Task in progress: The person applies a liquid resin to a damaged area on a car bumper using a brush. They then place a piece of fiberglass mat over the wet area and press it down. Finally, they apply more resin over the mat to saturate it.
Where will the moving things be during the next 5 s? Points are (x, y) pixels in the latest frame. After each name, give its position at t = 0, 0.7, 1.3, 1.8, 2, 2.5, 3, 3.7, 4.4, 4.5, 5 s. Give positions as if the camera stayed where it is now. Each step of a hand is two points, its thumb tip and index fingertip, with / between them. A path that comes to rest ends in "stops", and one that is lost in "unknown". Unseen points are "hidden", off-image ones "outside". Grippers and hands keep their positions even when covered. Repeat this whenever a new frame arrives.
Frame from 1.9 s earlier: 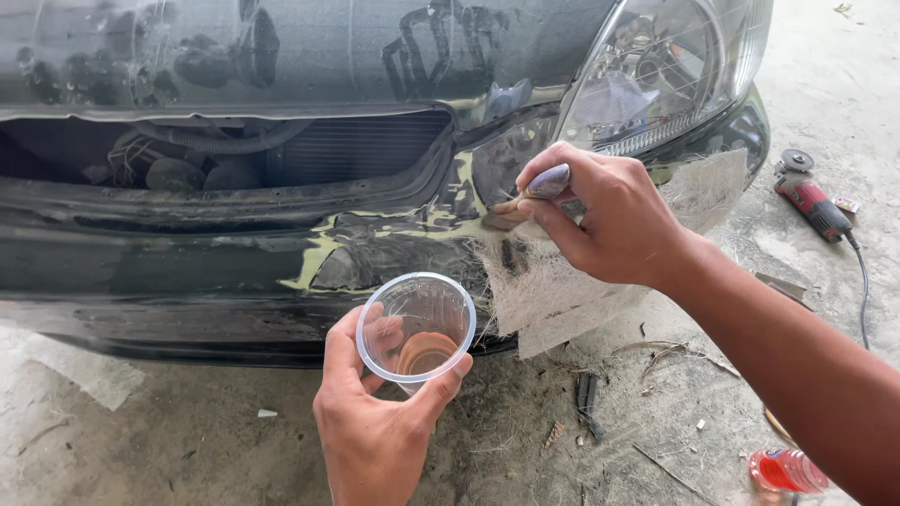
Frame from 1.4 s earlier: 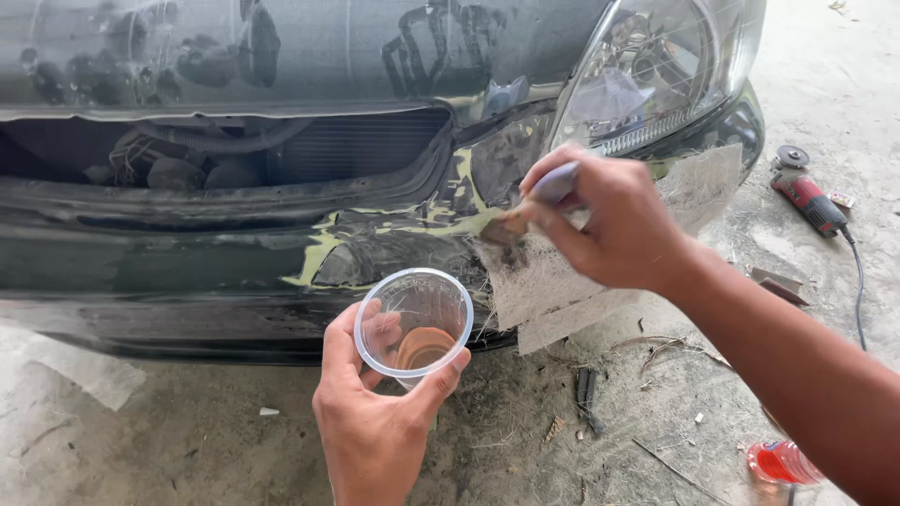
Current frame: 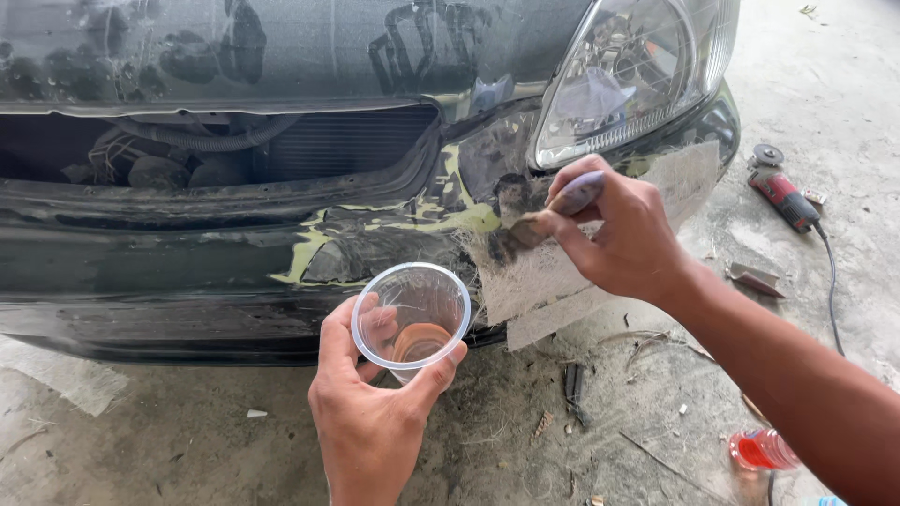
clear plastic cup: (411, 319) (406, 321) (412, 324) (503, 344) (562, 358) (595, 361) (575, 314) (453, 326) (422, 323) (424, 323) (416, 317)
wooden paintbrush with purple handle tip: (554, 211) (494, 195) (517, 195) (624, 189) (637, 195) (615, 346) (674, 212) (607, 261) (606, 299) (611, 305) (547, 277)
left hand: (460, 354)/(381, 298) (456, 351)/(379, 298) (459, 354)/(383, 300) (540, 384)/(484, 316) (590, 395)/(542, 326) (634, 388)/(575, 327) (619, 347)/(543, 288) (502, 354)/(418, 299) (473, 356)/(389, 304) (473, 354)/(390, 302) (467, 352)/(384, 301)
right hand: (540, 223)/(557, 211) (485, 201)/(497, 190) (500, 210)/(521, 198) (600, 195)/(620, 180) (627, 197)/(649, 179) (613, 353)/(609, 339) (680, 206)/(696, 192) (585, 262)/(598, 247) (598, 308)/(616, 297) (590, 314)/(609, 303) (537, 292)/(548, 283)

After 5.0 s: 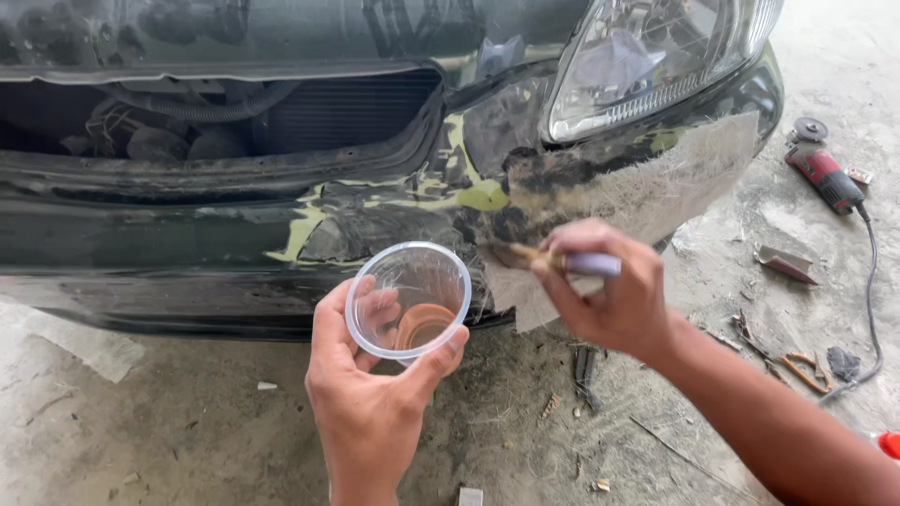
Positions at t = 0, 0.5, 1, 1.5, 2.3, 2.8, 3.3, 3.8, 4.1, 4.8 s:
clear plastic cup: (409, 302) (423, 306) (585, 326) (666, 334) (668, 228) (637, 298) (652, 318) (664, 338) (672, 341) (667, 349)
wooden paintbrush with purple handle tip: (553, 260) (604, 233) (744, 168) (704, 313) (791, 125) (756, 131) (751, 178) (774, 159) (730, 158) (695, 155)
left hand: (463, 340)/(377, 284) (476, 346)/(392, 285) (618, 360)/(561, 291) (701, 359)/(641, 294) (723, 257)/(629, 208) (687, 338)/(600, 271) (699, 351)/(622, 289) (709, 374)/(625, 308) (715, 375)/(633, 306) (709, 381)/(637, 319)
right hand: (542, 276)/(553, 266) (593, 240)/(618, 221) (738, 161)/(771, 146) (700, 323)/(704, 308) (788, 117)/(814, 104) (737, 134)/(772, 117) (747, 181)/(762, 165) (747, 166)/(775, 149) (716, 156)/(737, 146) (668, 168)/(686, 160)

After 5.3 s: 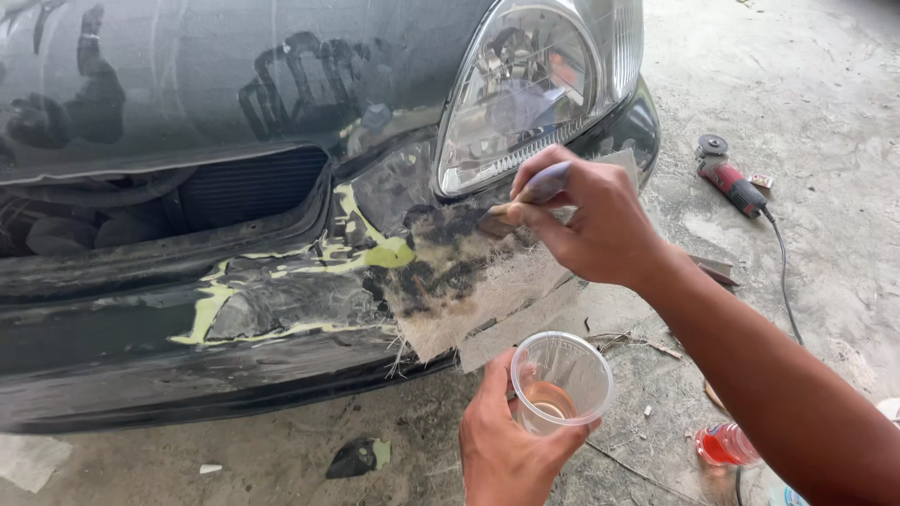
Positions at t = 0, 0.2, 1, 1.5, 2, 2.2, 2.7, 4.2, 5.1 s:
clear plastic cup: (560, 382) (558, 387) (554, 390) (554, 391) (536, 391) (527, 384) (544, 371) (475, 366) (509, 380)
wooden paintbrush with purple handle tip: (525, 200) (538, 195) (517, 208) (509, 221) (516, 223) (564, 216) (553, 351) (455, 203) (588, 191)
left hand: (593, 421)/(524, 348) (592, 423)/(528, 353) (588, 427)/(525, 360) (586, 430)/(522, 363) (568, 426)/(508, 359) (558, 419)/(504, 358) (580, 394)/(520, 336) (510, 399)/(453, 336) (540, 415)/(482, 344)
right hand: (510, 210)/(517, 197) (524, 205)/(533, 191) (511, 213)/(513, 203) (499, 232)/(511, 229) (506, 225)/(516, 214) (545, 227)/(558, 210) (552, 360)/(553, 347) (444, 214)/(458, 204) (567, 194)/(583, 182)

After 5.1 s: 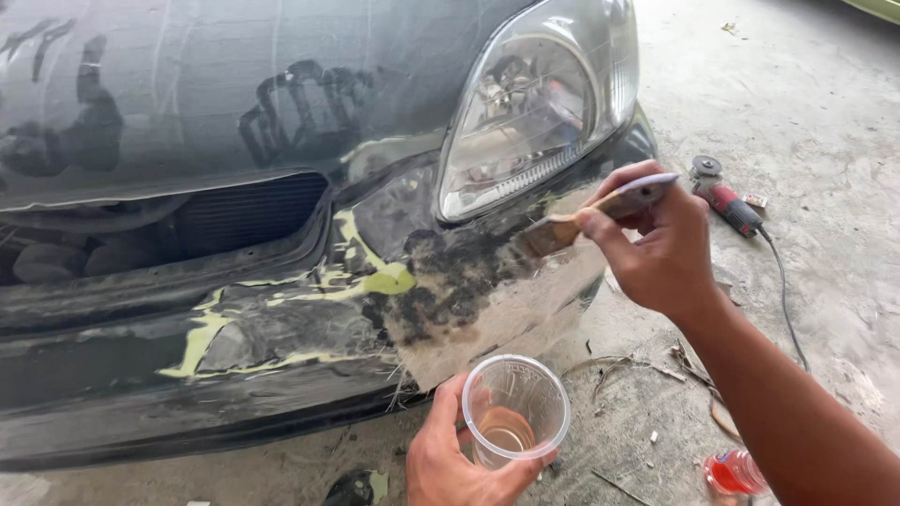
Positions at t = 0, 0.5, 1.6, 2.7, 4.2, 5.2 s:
clear plastic cup: (515, 410) (547, 386) (583, 394) (583, 403) (602, 374) (638, 257)
wooden paintbrush with purple handle tip: (591, 214) (597, 205) (576, 208) (560, 188) (746, 137) (703, 170)
left hand: (548, 448)/(485, 372) (582, 430)/(521, 360) (618, 435)/(555, 361) (619, 451)/(556, 373) (639, 411)/(575, 349) (687, 281)/(605, 244)
right hand: (569, 217)/(586, 204) (592, 206)/(611, 192) (569, 218)/(569, 207) (544, 204)/(560, 193) (738, 146)/(754, 136) (712, 159)/(715, 161)

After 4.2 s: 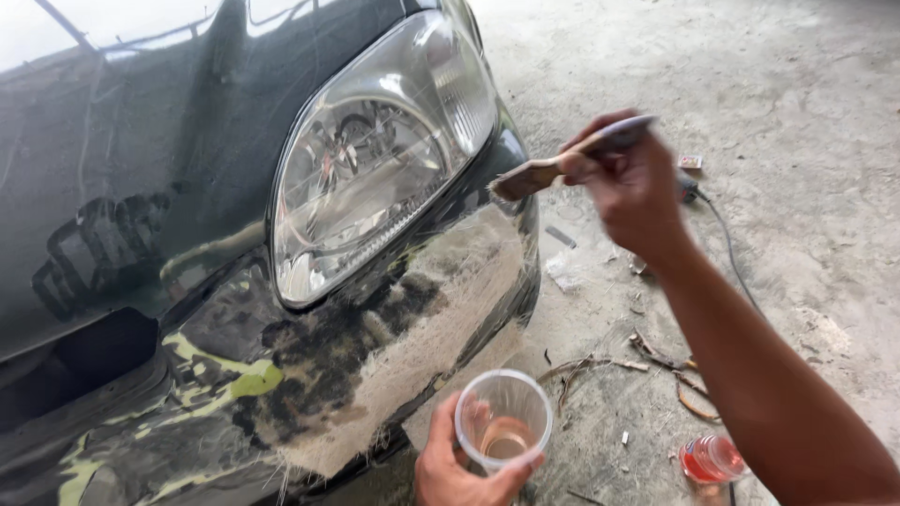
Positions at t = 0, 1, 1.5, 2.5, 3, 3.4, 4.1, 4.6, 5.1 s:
clear plastic cup: (503, 420) (488, 305) (482, 371) (497, 412) (494, 423) (498, 435) (493, 448) (492, 447) (488, 459)
wooden paintbrush with purple handle tip: (567, 160) (538, 200) (506, 198) (514, 202) (490, 199) (466, 218) (445, 239) (418, 249) (427, 239)
left hand: (540, 456)/(479, 397) (532, 323)/(462, 295) (526, 394)/(452, 352) (539, 439)/(468, 393) (534, 453)/(466, 405) (538, 470)/(471, 419) (531, 487)/(464, 427) (530, 487)/(458, 426) (525, 502)/(455, 435)
right hand: (563, 170)/(572, 158) (542, 188)/(548, 188) (505, 196)/(515, 179) (509, 209)/(515, 193) (481, 215)/(490, 197) (469, 224)/(471, 216) (438, 249)/(448, 239) (414, 266)/(419, 262) (425, 250)/(428, 241)

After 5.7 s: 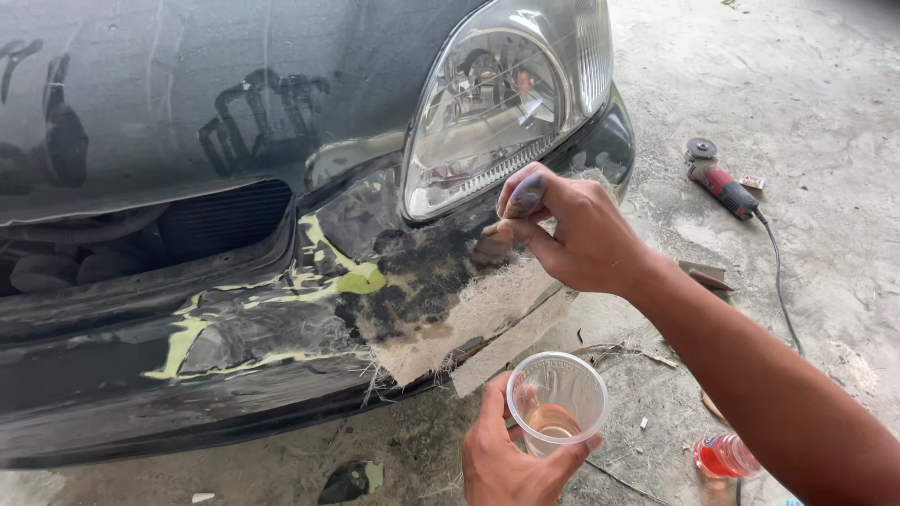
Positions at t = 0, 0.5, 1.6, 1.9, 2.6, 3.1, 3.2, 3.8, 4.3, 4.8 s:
clear plastic cup: (557, 401) (546, 412) (544, 416) (567, 385) (564, 306) (560, 351) (557, 361) (554, 379) stops
wooden paintbrush with purple handle tip: (510, 218) (494, 213) (568, 398) (584, 358) (620, 152) (620, 179) (626, 179) (624, 197) (541, 234) (499, 244)
left hand: (592, 440)/(520, 373) (582, 448)/(514, 384) (572, 445)/(523, 383) (600, 411)/(540, 352) (606, 331)/(531, 290) (590, 375)/(524, 329) (601, 383)/(522, 336) (596, 401)/(521, 351) stops
right hand: (503, 223)/(514, 207) (489, 221)/(494, 208) (570, 405)/(565, 388) (583, 365)/(585, 356) (603, 165)/(615, 148) (616, 185)/(623, 172) (613, 187)/(624, 170) (610, 207)/(620, 195) (540, 235)/(547, 232) (500, 256)/(502, 250)

